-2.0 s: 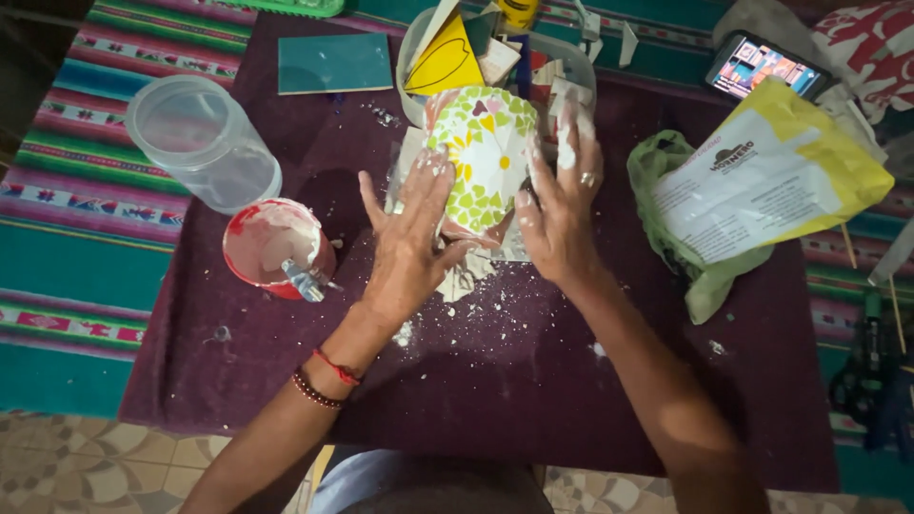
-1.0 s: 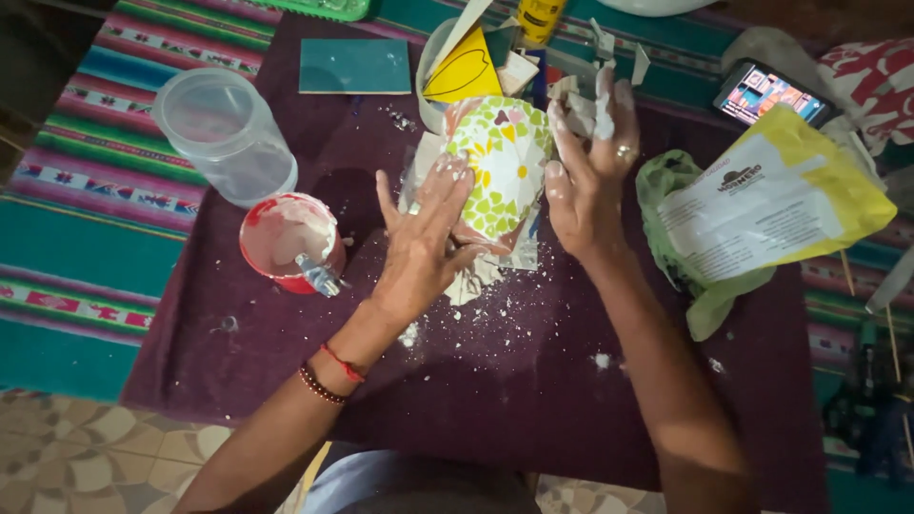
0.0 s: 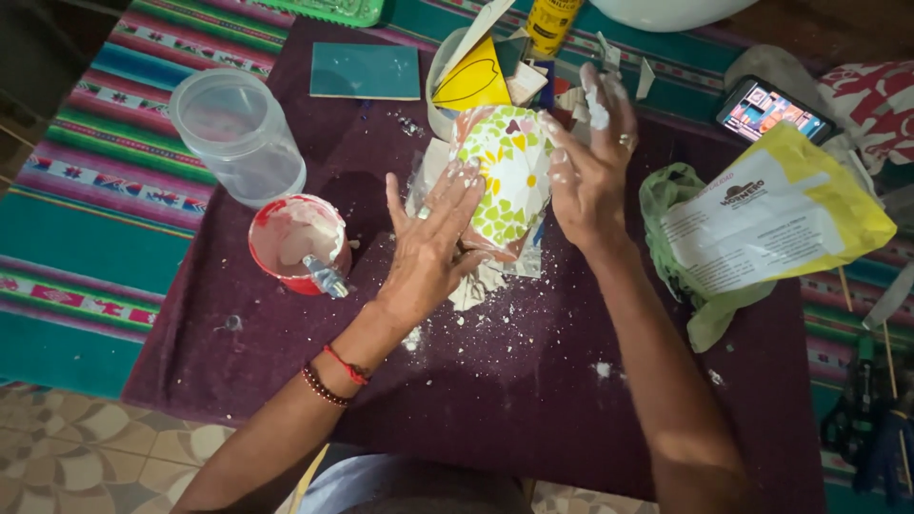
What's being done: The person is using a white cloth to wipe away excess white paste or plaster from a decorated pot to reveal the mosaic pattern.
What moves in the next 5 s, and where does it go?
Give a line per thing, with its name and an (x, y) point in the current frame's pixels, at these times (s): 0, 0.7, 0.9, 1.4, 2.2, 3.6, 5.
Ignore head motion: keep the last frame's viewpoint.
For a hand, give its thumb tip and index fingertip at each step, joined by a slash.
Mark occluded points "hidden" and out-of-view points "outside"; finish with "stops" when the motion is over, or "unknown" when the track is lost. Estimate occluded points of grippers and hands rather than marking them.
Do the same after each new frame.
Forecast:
right hand: (566, 134)/(541, 122) (572, 160)/(552, 128) (557, 136)/(541, 120) (556, 158)/(534, 126) (575, 156)/(560, 107) (562, 190)/(547, 154) (549, 163)/(533, 118)

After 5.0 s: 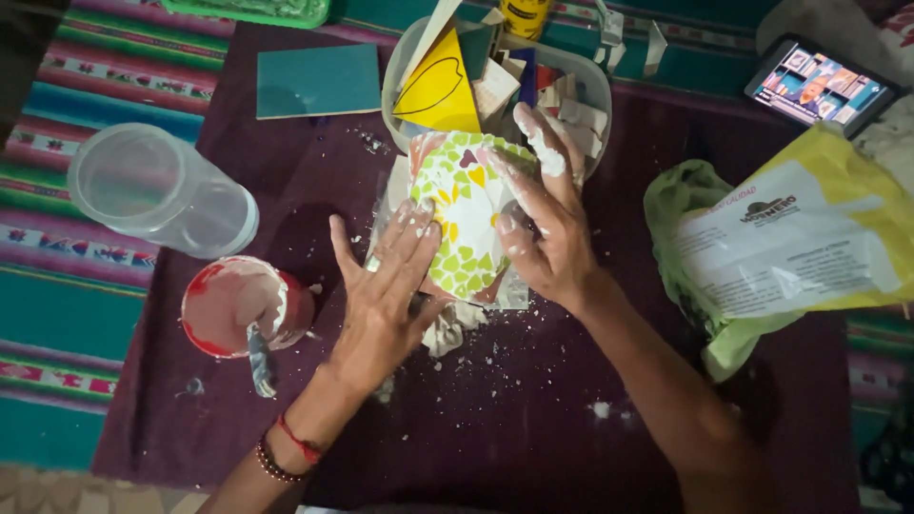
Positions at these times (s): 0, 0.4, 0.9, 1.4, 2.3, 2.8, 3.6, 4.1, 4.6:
terracotta pot with flower mosaic: (466, 214) (469, 214) (467, 214) (470, 215) (469, 215) (466, 226) (461, 235) (457, 226) (458, 227)
left hand: (453, 290)/(441, 231) (451, 292)/(445, 232) (451, 293)/(444, 233) (451, 295)/(445, 233) (453, 291)/(447, 232) (455, 313)/(398, 225) (460, 316)/(424, 246) (474, 304)/(433, 234) (477, 304)/(440, 235)
right hand: (503, 214)/(481, 158) (524, 229)/(510, 176) (508, 210)/(494, 156) (537, 236)/(515, 188) (500, 218)/(473, 180) (477, 286)/(530, 154) (476, 333)/(500, 193) (474, 343)/(469, 211) (477, 293)/(469, 180)

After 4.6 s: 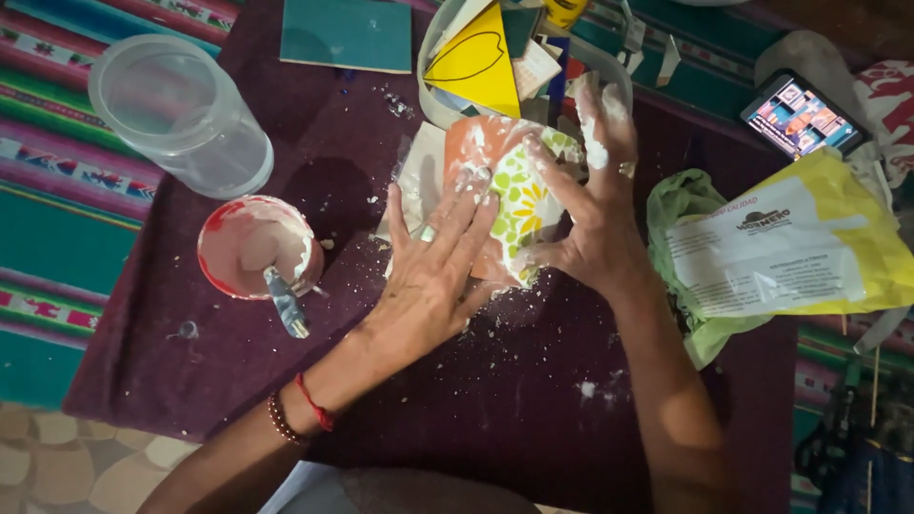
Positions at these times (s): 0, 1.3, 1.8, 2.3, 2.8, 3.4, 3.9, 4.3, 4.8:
terracotta pot with flower mosaic: (506, 197) (509, 197) (497, 193) (490, 192) (497, 196) (492, 204) (494, 220) (497, 198) (497, 198)
white cloth: (474, 300) (474, 300) (474, 300) (474, 300) (474, 300) (466, 328) (481, 297) (504, 275) (505, 244)
left hand: (504, 276)/(491, 201) (504, 276)/(427, 192) (484, 271)/(403, 192) (473, 275)/(424, 197) (472, 276)/(417, 201) (447, 326)/(441, 336) (481, 301)/(473, 289) (508, 218)/(508, 230) (524, 200)/(526, 160)
right hand: (525, 260)/(520, 153) (532, 318)/(528, 181) (499, 364)/(464, 251) (505, 266)/(492, 169) (506, 296)/(496, 185) (475, 320)/(461, 303) (462, 312)/(477, 295) (563, 256)/(543, 245) (494, 283)/(495, 255)

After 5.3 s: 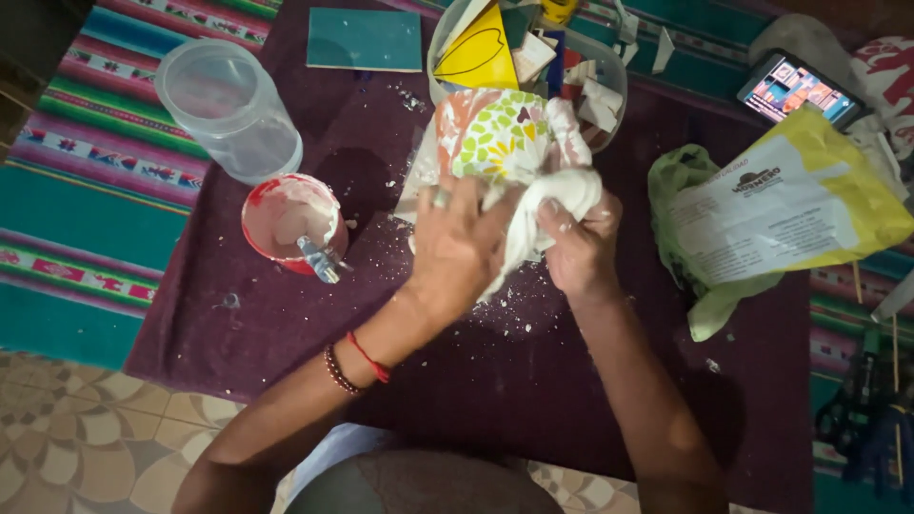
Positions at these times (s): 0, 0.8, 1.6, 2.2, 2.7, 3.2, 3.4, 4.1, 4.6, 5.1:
terracotta pot with flower mosaic: (493, 150) (486, 140) (479, 136) (478, 139) (477, 139) (478, 138) (479, 139) (482, 140) stops
white cloth: (540, 217) (527, 185) (528, 169) (528, 172) (528, 173) (526, 173) (539, 175) (534, 177) (544, 125) (563, 117)
left hand: (503, 209)/(518, 191) (522, 223)/(509, 154) (522, 220)/(505, 152) (523, 220)/(506, 156) (521, 221)/(503, 153) (522, 221)/(503, 152) (522, 221)/(504, 152) (524, 226)/(504, 156) (537, 238)/(503, 156) (535, 234)/(504, 153)
right hand: (546, 207)/(544, 187) (550, 163)/(543, 163) (539, 155)/(536, 149) (548, 161)/(540, 150) (546, 168)/(537, 156) (549, 167)/(540, 163) (562, 164)/(554, 162) (562, 154)/(554, 158) (556, 139)/(552, 141) (560, 132)/(550, 130)

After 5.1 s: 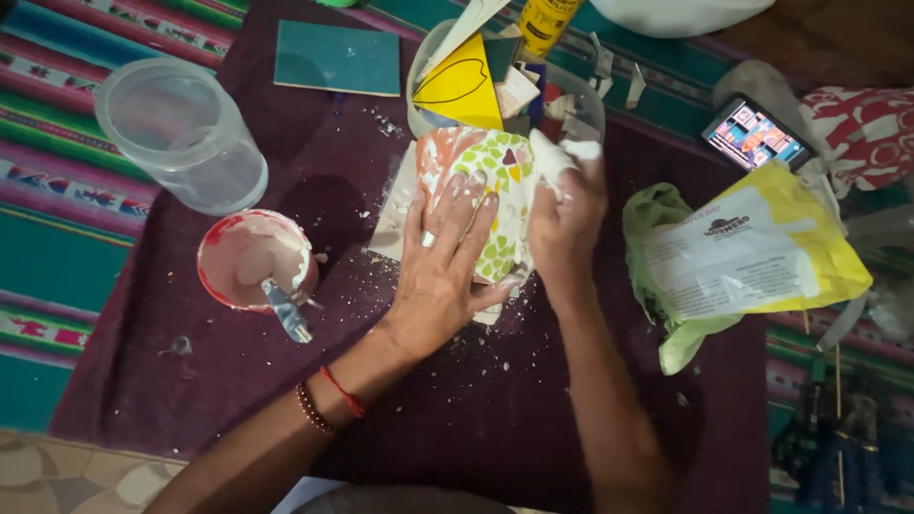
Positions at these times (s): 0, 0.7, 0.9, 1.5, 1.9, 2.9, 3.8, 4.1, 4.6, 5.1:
white cloth: (553, 166) (546, 168) (549, 176) (554, 177) (521, 260) (531, 220) (525, 215) (517, 209) (523, 232) (527, 270)
left hand: (521, 281)/(493, 201) (520, 280)/(493, 203) (518, 281)/(494, 205) (522, 280)/(496, 204) (519, 285)/(450, 184) (518, 283)/(452, 186) (517, 279)/(434, 183) (514, 284)/(433, 179) stops
right hand: (547, 178)/(537, 175) (553, 175)/(539, 155) (552, 181)/(539, 161) (550, 189)/(547, 172) (515, 267)/(517, 263) (543, 224)/(529, 210) (542, 223)/(520, 217) (527, 226)/(518, 219) (536, 244)/(531, 236) (535, 279)/(536, 259)

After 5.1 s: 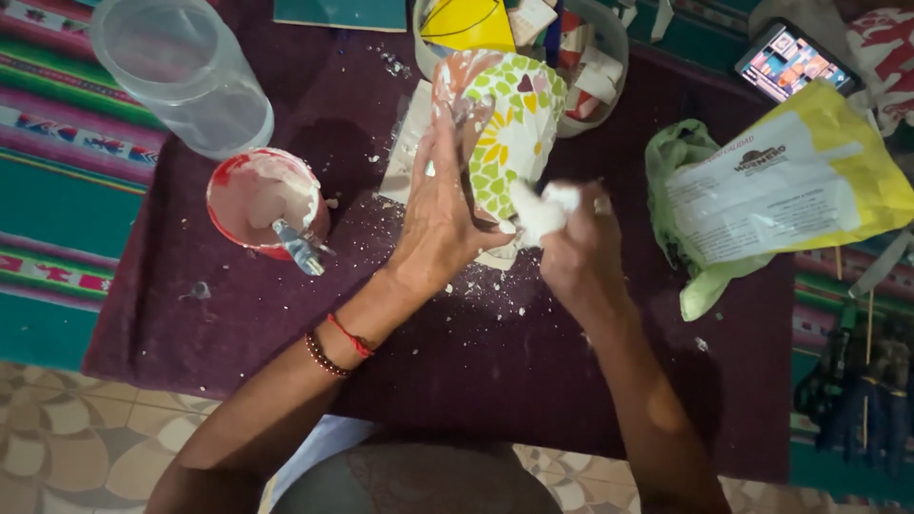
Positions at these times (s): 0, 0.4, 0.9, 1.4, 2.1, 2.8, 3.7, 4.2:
terracotta pot with flower mosaic: (497, 131) (501, 132) (496, 131) (492, 128) (489, 134) (494, 131) (509, 142) (514, 141)
white cloth: (541, 211) (529, 218) (510, 208) (502, 194) (516, 132) (498, 215) (534, 225) (541, 230)
left hand: (519, 229)/(436, 101) (519, 228)/(445, 103) (522, 237)/(436, 107) (520, 224)/(408, 114) (516, 224)/(406, 110) (520, 218)/(414, 119) (501, 218)/(510, 140) (529, 238)/(500, 134)
right hand: (549, 220)/(551, 198) (533, 220)/(532, 216) (521, 222)/(516, 224) (507, 205)/(511, 203) (519, 156)/(521, 159) (496, 227)/(505, 237) (533, 237)/(524, 198) (536, 224)/(529, 206)

